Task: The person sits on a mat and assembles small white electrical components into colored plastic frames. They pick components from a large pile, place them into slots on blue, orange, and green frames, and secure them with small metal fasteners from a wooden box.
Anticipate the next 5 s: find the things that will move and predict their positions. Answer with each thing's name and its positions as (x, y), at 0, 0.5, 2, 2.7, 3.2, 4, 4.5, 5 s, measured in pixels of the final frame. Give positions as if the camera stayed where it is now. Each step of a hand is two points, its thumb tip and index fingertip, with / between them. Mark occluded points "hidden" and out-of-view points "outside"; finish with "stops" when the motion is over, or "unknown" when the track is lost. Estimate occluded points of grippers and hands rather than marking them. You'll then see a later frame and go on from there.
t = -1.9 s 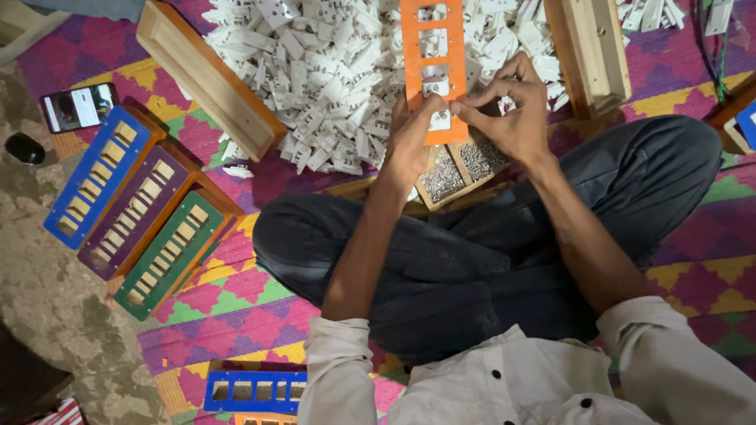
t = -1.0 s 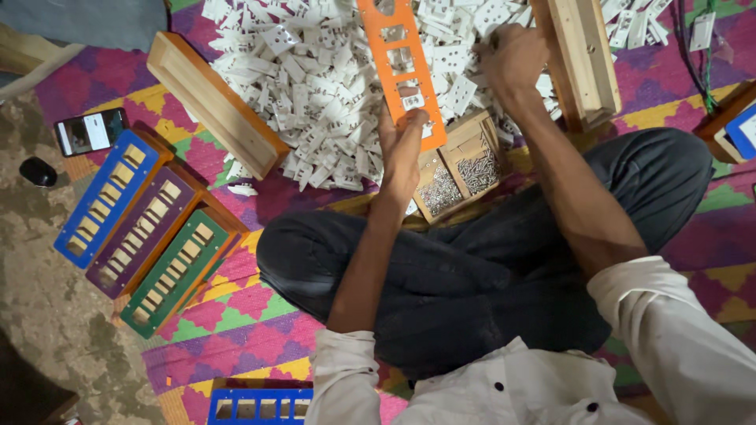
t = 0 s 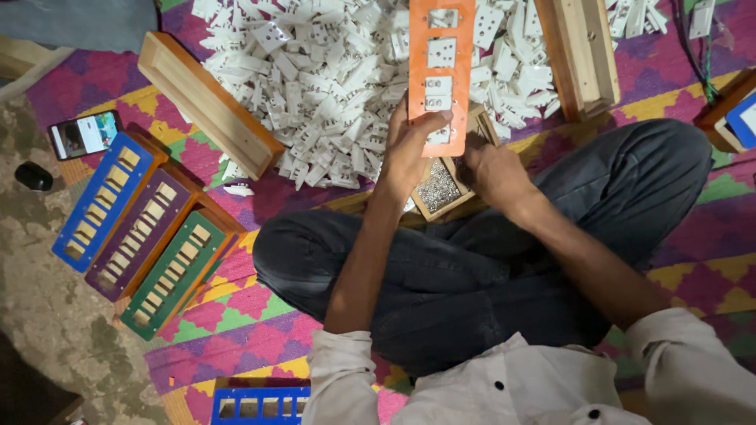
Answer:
orange plastic switch plate: (441, 64) (447, 65) (437, 65) (463, 72) (485, 75) (409, 61) (411, 71) (456, 76)
white rectangular switch: (438, 85) (444, 87) (437, 86) (457, 95) (475, 99) (412, 80) (414, 87) (451, 98)
left hand: (448, 117)/(438, 89) (451, 118)/(445, 89) (446, 116)/(432, 85) (462, 129)/(454, 95) (467, 131)/(461, 89) (421, 104)/(405, 75) (425, 115)/(406, 85) (452, 126)/(444, 85)
right hand: (474, 168)/(473, 157) (478, 97)/(479, 96) (464, 167)/(472, 159) (477, 104)/(473, 95) (499, 86)/(478, 90) (455, 170)/(450, 157) (447, 170)/(441, 167) (474, 104)/(470, 98)

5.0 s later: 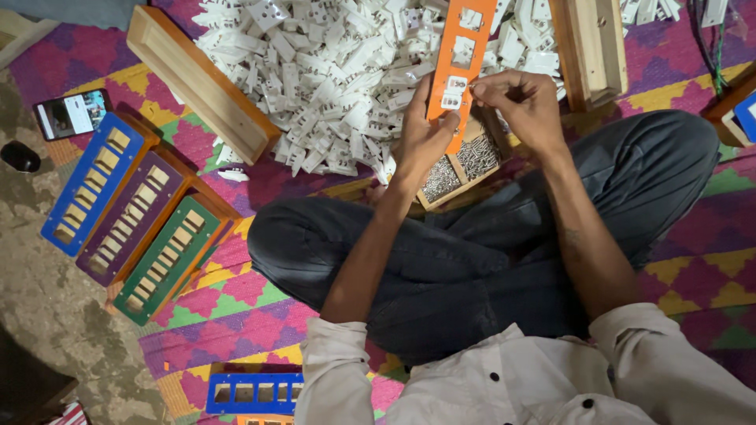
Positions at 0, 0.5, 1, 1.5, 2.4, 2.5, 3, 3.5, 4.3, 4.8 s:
orange plastic switch plate: (462, 61) (456, 61) (465, 61) (454, 59) (419, 69) (438, 72) (432, 73) (443, 80) (459, 94) (409, 83)
white rectangular switch: (456, 84) (453, 83) (459, 86) (451, 82) (431, 94) (446, 102) (441, 105) (449, 113) (432, 112) (421, 112)
white square socket: hidden hidden hidden hidden (508, 3) (493, 45) (432, 69) (443, 78) (459, 95) (409, 79)
left hand: (456, 113)/(449, 70) (457, 116)/(447, 78) (459, 117)/(441, 74) (457, 114)/(449, 84) (429, 81)/(413, 66) (449, 95)/(417, 61) (444, 87)/(432, 64) (456, 92)/(446, 73) (468, 109)/(459, 80) (423, 93)/(413, 70)
right hand: (480, 91)/(476, 85) (474, 94)/(477, 79) (477, 91)/(483, 78) (470, 105)/(490, 84) (523, 3)/(526, 4) (510, 50)/(516, 55) (481, 148)/(484, 136) (481, 133)/(476, 122) (487, 94)/(488, 122) (445, 202)/(446, 182)

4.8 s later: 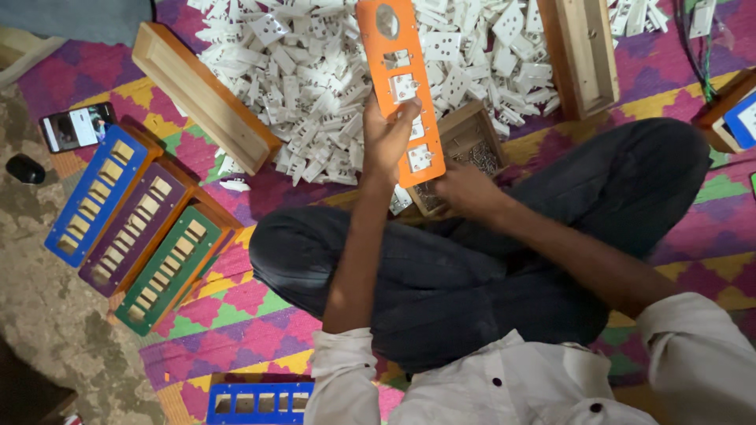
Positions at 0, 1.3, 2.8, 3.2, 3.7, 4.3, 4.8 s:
orange plastic switch plate: (403, 91) (435, 104) (457, 116) (463, 116) (442, 113) (451, 114) (456, 113)
white rectangular switch: (416, 119) (439, 129) (454, 145) (457, 147) (443, 142) (449, 143) (453, 144)
white square socket: (403, 87) (435, 99) (459, 115) (463, 119) (442, 113) (451, 115) (457, 114)
white rectangular switch: hidden hidden hidden (466, 91) (443, 85) (455, 86) (460, 85)
left hand: (417, 100)/(407, 79) (442, 117)/(430, 102) (466, 104)/(441, 72) (470, 109)/(461, 82) (450, 101)/(445, 82) (459, 104)/(455, 85) (466, 103)/(462, 81)
right hand: (442, 207)/(443, 187) (452, 111)/(467, 100) (484, 71)/(474, 78) (497, 71)/(480, 66) (472, 163)/(471, 153) (482, 91)/(490, 63) (480, 90)/(496, 43)

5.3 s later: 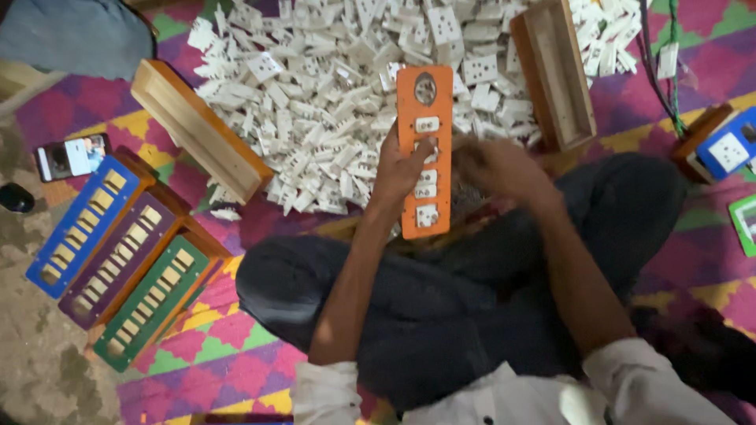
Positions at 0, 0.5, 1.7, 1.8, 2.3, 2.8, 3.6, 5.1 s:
orange plastic switch plate: (425, 151) (408, 141) (430, 153) (428, 154) (423, 153) (422, 155) (399, 93) (407, 89)
white rectangular switch: (428, 176) (413, 164) (432, 174) (430, 173) (425, 172) (423, 176) (390, 75) (403, 77)
white square socket: (426, 150) (409, 135) (431, 148) (428, 146) (424, 145) (422, 149) (399, 106) (411, 108)
white rectangular switch: (426, 124) (403, 107) (432, 122) (424, 119) (419, 117) (419, 122) hidden (418, 136)
left hand: (432, 141)/(428, 124) (413, 124)/(411, 113) (438, 135)/(432, 115) (432, 133)/(430, 120) (426, 132)/(424, 122) (428, 132)/(428, 118) (422, 124)/(394, 87) (440, 144)/(403, 87)
right hand: (463, 164)/(466, 164) (417, 237)/(404, 206) (453, 127)/(453, 114) (446, 129)/(454, 121) (438, 135)/(449, 112) (447, 128)/(462, 121) (452, 185)/(453, 177) (475, 117)/(466, 143)

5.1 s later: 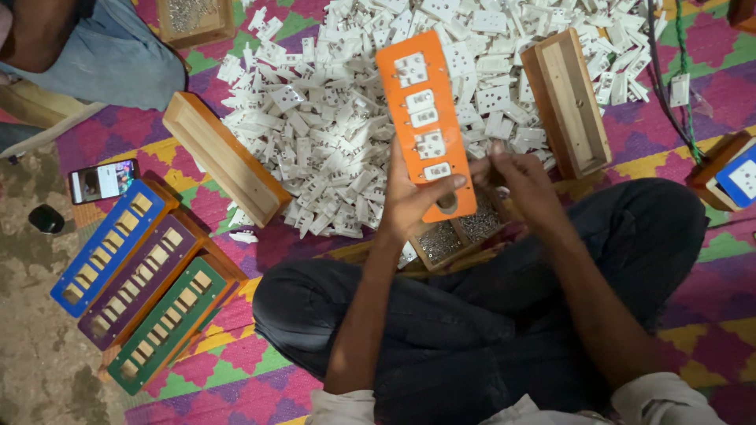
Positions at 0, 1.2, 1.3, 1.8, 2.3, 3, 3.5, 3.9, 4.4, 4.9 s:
orange plastic switch plate: (426, 128) (442, 140) (442, 139) (442, 134) (398, 128) (435, 134) (439, 134) (424, 143) (423, 139) (415, 128)
white rectangular switch: (423, 117) (440, 121) (439, 120) (440, 117) (389, 110) (435, 122) (440, 121) (420, 125) (420, 120) (410, 117)
white square socket: (430, 145) (443, 149) (444, 148) (443, 146) (399, 135) (436, 148) (440, 149) (424, 150) (423, 146) (419, 146)
white rectangular switch: (437, 171) (447, 176) (447, 175) (446, 173) (409, 159) (437, 175) (440, 176) (427, 173) stops
left hand: (458, 179)/(422, 126) (470, 184)/(454, 155) (469, 183)/(453, 155) (468, 182)/(452, 150) (429, 163)/(406, 140) (459, 175)/(431, 145) (452, 181)/(432, 147) (444, 183)/(440, 170) (439, 181)/(438, 168) (444, 168)/(421, 135)
right hand: (490, 155)/(481, 178) (471, 177)/(463, 175) (466, 179)/(457, 178) (484, 159)/(469, 161) (436, 248)/(426, 238) (459, 176)/(452, 169) (461, 176)/(456, 172) (449, 182)/(459, 172) (450, 187)/(452, 173) (469, 221)/(467, 215)

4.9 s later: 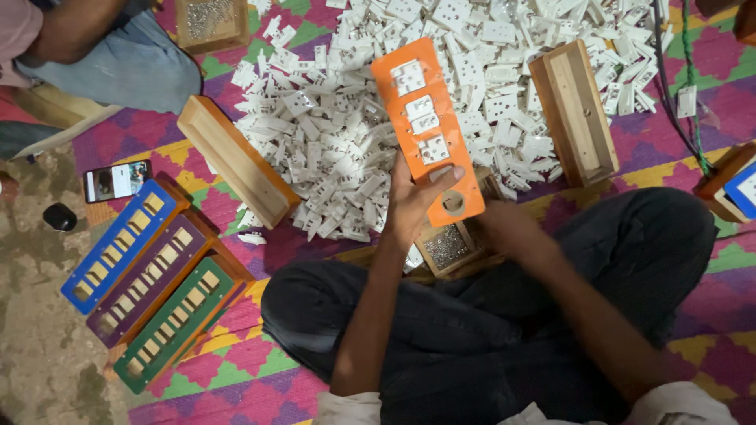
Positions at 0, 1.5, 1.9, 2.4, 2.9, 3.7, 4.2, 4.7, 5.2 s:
orange plastic switch plate: (429, 132) (452, 151) (420, 155) (443, 161) (451, 165) (444, 163) (433, 159) (462, 179) (457, 176)
white rectangular switch: (424, 122) (452, 140) (411, 135) (443, 143) (450, 146) (442, 143) (430, 141) (465, 163) (459, 163)
white square socket: (432, 150) (450, 167) (420, 156) (444, 168) (450, 170) (443, 168) (433, 168) (461, 188) (455, 187)
white rectangular switch: (441, 174) hidden (431, 179) (448, 193) (451, 196) (446, 194) (439, 196) (458, 215) (451, 215)
left hand: (456, 172)/(434, 139) (461, 180)/(452, 155) (437, 168)/(421, 153) (455, 182)/(443, 148) (460, 187)/(456, 164) (454, 186)/(441, 162) (444, 164)/(433, 142) (476, 194)/(458, 150) (468, 190)/(456, 154)
right hand: (477, 227)/(475, 220) (475, 192)/(479, 196) (442, 250)/(433, 240) (477, 171)/(475, 163) (471, 181)/(472, 173) (469, 187)/(473, 172) (484, 218)/(485, 212) (487, 175)/(481, 168) (498, 151)/(481, 171)

